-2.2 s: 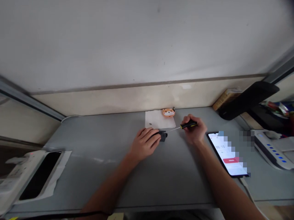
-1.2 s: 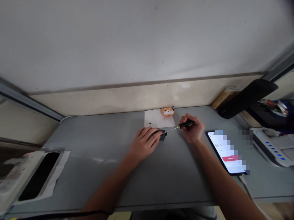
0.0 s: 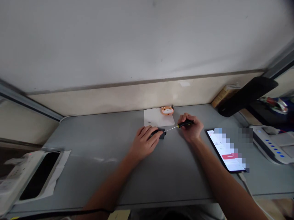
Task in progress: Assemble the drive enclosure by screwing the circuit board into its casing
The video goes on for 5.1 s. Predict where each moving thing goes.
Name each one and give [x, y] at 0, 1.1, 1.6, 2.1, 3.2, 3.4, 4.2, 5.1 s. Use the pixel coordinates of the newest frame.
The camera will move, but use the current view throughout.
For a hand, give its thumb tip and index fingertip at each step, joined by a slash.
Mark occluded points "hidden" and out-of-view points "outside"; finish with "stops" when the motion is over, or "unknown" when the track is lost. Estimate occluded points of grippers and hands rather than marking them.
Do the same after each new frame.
black and yellow screwdriver: [181, 125] [170, 119] [178, 118] [180, 122] [169, 119] [165, 121] [182, 120] [184, 122]
left hand: [157, 135]/[162, 133] [147, 133]/[148, 129] [152, 139]/[153, 130] [152, 137]/[155, 134] [144, 132]/[152, 133] [142, 131]/[150, 133] [154, 133]/[159, 129] [156, 134]/[163, 129]
right hand: [186, 117]/[185, 122] [174, 112]/[170, 118] [183, 110]/[180, 117] [187, 112]/[184, 119] [173, 113]/[170, 119] [166, 116]/[163, 121] [188, 111]/[187, 117] [190, 112]/[189, 117]

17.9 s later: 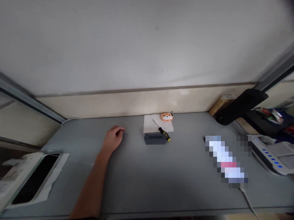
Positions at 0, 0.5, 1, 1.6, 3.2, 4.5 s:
left hand: [121, 131]/[125, 132] [122, 130]/[126, 132] [123, 131]/[127, 133] [127, 132]/[131, 134] [147, 143]/[150, 135] [149, 150]/[149, 144]

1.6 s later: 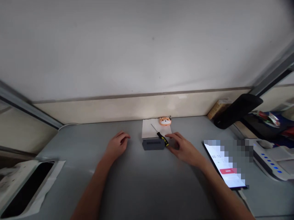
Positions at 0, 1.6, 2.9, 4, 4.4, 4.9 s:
dark gray drive enclosure: [153, 144] [154, 144] [153, 146] [158, 150] stops
black and yellow screwdriver: [160, 136] [160, 136] [160, 136] [191, 133] [183, 159] [165, 163]
left hand: [125, 138]/[129, 140] [146, 149]/[149, 141] [147, 157]/[147, 151] [149, 147]/[152, 142] [150, 146]/[153, 144] [144, 142]/[150, 139]
right hand: [169, 146]/[164, 138] [167, 146]/[163, 138] [155, 158]/[149, 145] [201, 122]/[194, 123] [189, 161]/[184, 153] [169, 169]/[167, 159]

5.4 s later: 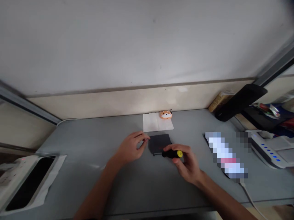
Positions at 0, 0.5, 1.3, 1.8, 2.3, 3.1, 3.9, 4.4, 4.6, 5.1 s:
dark gray drive enclosure: [160, 143] [160, 143] [159, 143] [160, 143] [157, 150] [150, 147] stops
black and yellow screwdriver: [169, 154] [176, 146] [186, 134] [191, 134] [180, 122] [169, 128] [167, 143] [168, 140] [169, 140] [166, 142]
left hand: [145, 140]/[150, 140] [157, 160]/[158, 154] [152, 122]/[151, 125] [153, 141]/[156, 136] [148, 146]/[155, 138] [149, 138]/[155, 135] [148, 137]/[155, 136] [157, 149]/[160, 147] [155, 145]/[160, 146] [155, 149]/[161, 146]
right hand: [171, 160]/[170, 150] [185, 145]/[183, 142] [197, 125]/[191, 127] [203, 126]/[196, 127] [185, 114]/[182, 115] [168, 124]/[167, 124] [166, 136]/[164, 136] [167, 133]/[165, 134] [168, 132]/[167, 133] [165, 134]/[164, 136]

